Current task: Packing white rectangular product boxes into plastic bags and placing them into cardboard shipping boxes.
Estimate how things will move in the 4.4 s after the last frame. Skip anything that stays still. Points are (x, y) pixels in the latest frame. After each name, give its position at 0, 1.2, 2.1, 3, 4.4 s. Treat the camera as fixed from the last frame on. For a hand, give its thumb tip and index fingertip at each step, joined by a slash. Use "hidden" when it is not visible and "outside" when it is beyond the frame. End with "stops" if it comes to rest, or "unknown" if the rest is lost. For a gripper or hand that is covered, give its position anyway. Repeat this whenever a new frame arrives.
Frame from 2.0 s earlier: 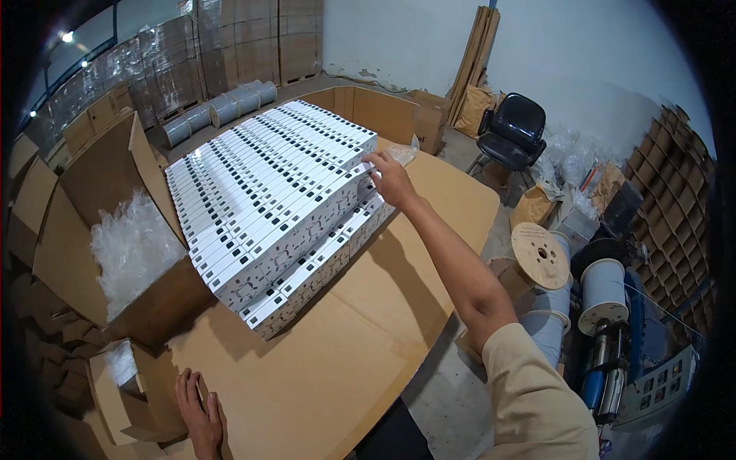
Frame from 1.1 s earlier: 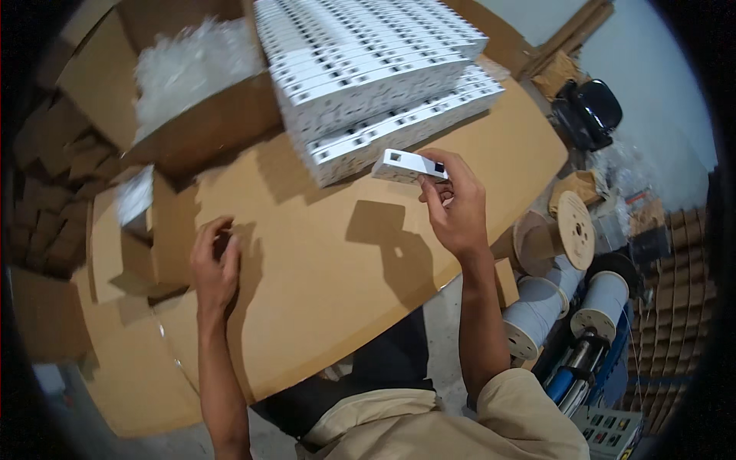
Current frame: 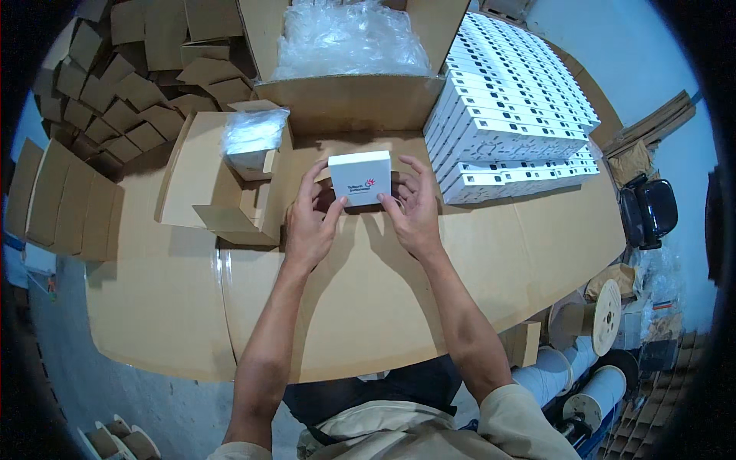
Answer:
clear plastic bag: hidden hidden hidden outside (384, 241)
left hand: (343, 199)/(327, 162) (326, 204)/(312, 160) (325, 0)/outside outside (335, 229)/(333, 214)
right hand: (383, 194)/(397, 161) (407, 212)/(409, 179) (395, 218)/(400, 189) (403, 209)/(403, 188) (409, 221)/(413, 218)

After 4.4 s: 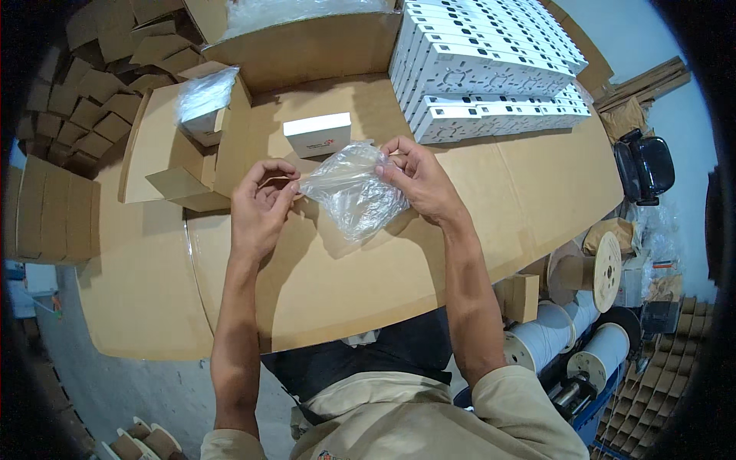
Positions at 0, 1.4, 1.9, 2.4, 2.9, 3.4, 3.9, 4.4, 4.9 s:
clear plastic bag: (351, 190) (321, 183) (326, 188) (325, 187) (328, 177) (337, 190) (332, 189) (329, 195) (334, 187)
left hand: (296, 183)/(292, 167) (282, 167)/(293, 168) (282, 170)/(291, 179) (288, 173)/(300, 167) (287, 181)/(290, 166) (346, 211)/(324, 188) (325, 189)/(309, 175) (289, 175)/(299, 179) (313, 182)/(313, 176)
right hand: (376, 166)/(382, 163) (348, 178)/(347, 185) (358, 173)/(354, 180) (382, 166)/(384, 131) (364, 177)/(358, 174) (382, 150)/(369, 155) (358, 167)/(353, 160) (362, 158)/(356, 166) (375, 154)/(370, 164)

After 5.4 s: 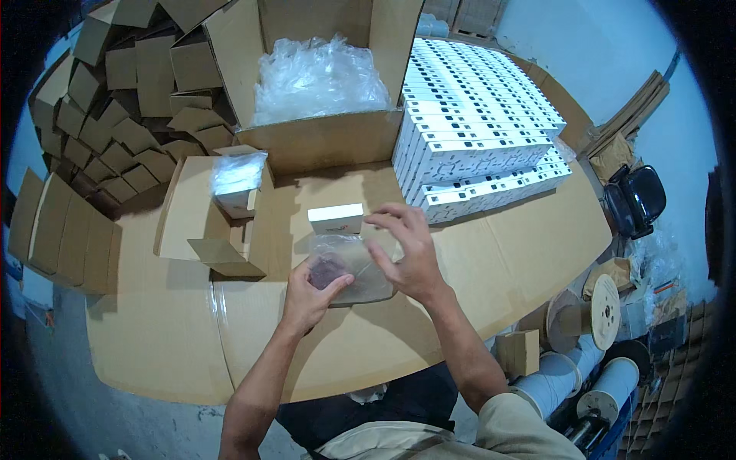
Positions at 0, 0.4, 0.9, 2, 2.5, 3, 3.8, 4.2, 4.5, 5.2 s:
clear plastic bag: (351, 268) (348, 266) (340, 264) (340, 254) (337, 252) (339, 253) (337, 262) stops
left hand: (352, 278)/(343, 265) (352, 276)/(343, 260) (352, 276)/(340, 255) (350, 281)/(336, 259) (348, 280)/(335, 254) (350, 280)/(337, 256) (333, 259)/(330, 253) (340, 263)/(329, 251) (345, 269)/(331, 255) (346, 267)/(333, 253)
right hand: (376, 240)/(377, 220) (365, 249)/(366, 240) (352, 270)/(347, 256) (376, 224)/(372, 205) (373, 220)/(371, 203) (374, 230)/(376, 193) (355, 253)/(353, 248) (359, 251)/(356, 248) (363, 248)/(376, 225) (355, 246)/(356, 236)

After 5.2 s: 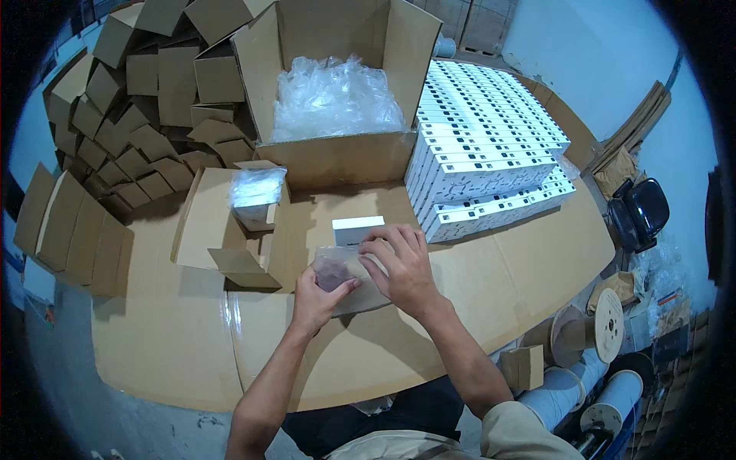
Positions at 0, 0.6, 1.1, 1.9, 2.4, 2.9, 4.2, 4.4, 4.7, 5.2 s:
white product box with red logo: (358, 231) (358, 231) (358, 231) (358, 231) (357, 220) (355, 229) (362, 217) (364, 228) (359, 242) (355, 264)
left hand: (357, 282)/(344, 269) (357, 282)/(344, 268) (362, 294)/(352, 271) (359, 292)/(353, 272) (362, 289)/(351, 275) (355, 282)/(343, 273) (354, 285)/(344, 273) (354, 285)/(344, 271) (354, 286)/(342, 267) (339, 269)/(340, 264)
right hand: (368, 262)/(369, 252) (358, 274)/(360, 264) (354, 287)/(353, 274) (356, 285)/(346, 274) (368, 218)/(365, 196) (358, 245)/(370, 204) (383, 226)/(395, 213) (383, 227)/(392, 217) (378, 232)/(384, 224) (369, 241)/(369, 237)

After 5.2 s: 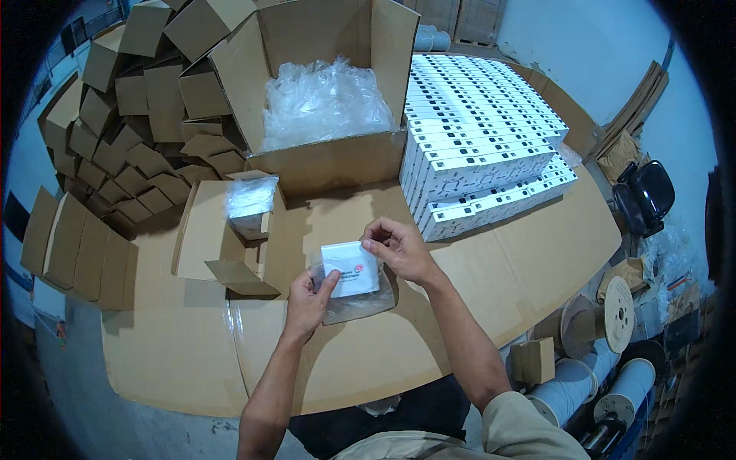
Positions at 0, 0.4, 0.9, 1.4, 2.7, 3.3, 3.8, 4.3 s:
white product box with red logo: (350, 268) (341, 267) (343, 268) (341, 255) (346, 257) (346, 257) (351, 251) (235, 211)
clear plastic bag: (352, 285) (343, 274) (343, 263) (341, 249) (344, 253) (346, 257) (349, 251) (233, 209)
left hand: (337, 273)/(338, 267) (325, 262)/(325, 257) (308, 244)/(327, 242) (335, 250)/(331, 236) (325, 243)/(315, 236) (336, 257)/(331, 241) (336, 275)/(304, 247) (345, 331)/(331, 311)
right hand: (364, 244)/(364, 239) (356, 255)/(354, 249) (359, 235)/(349, 233) (354, 251)/(350, 228) (360, 256)/(353, 242) (363, 257)/(359, 240) (367, 247)/(363, 232) (264, 213)/(260, 195)

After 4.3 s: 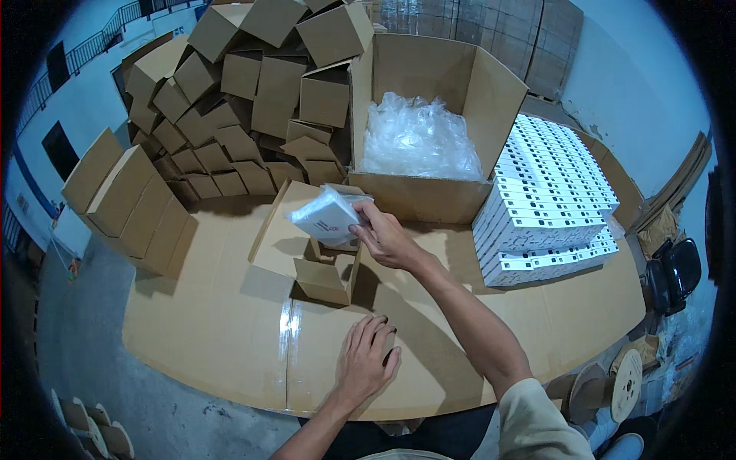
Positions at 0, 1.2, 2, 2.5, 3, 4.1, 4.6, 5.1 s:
white product box with red logo: (328, 219) (335, 227) stops
clear plastic bag: (325, 216) (333, 224) stops
white product box with black ports: hidden hidden hidden hidden (606, 208) (615, 240) (574, 278) (460, 282)
left hand: (397, 351)/(390, 330) (395, 352)/(390, 331) (398, 309)/(392, 287) (396, 274)/(395, 255) (403, 276)/(397, 255) (398, 279)/(399, 260) (403, 290)/(402, 268) (410, 275)/(407, 271)
right hand: (353, 228)/(353, 211) (351, 236)/(341, 226) (466, 257)/(468, 235) (604, 240)/(604, 228) (605, 224)/(611, 203) (619, 249)/(624, 237) (575, 288)/(583, 275) (471, 294)/(475, 277)

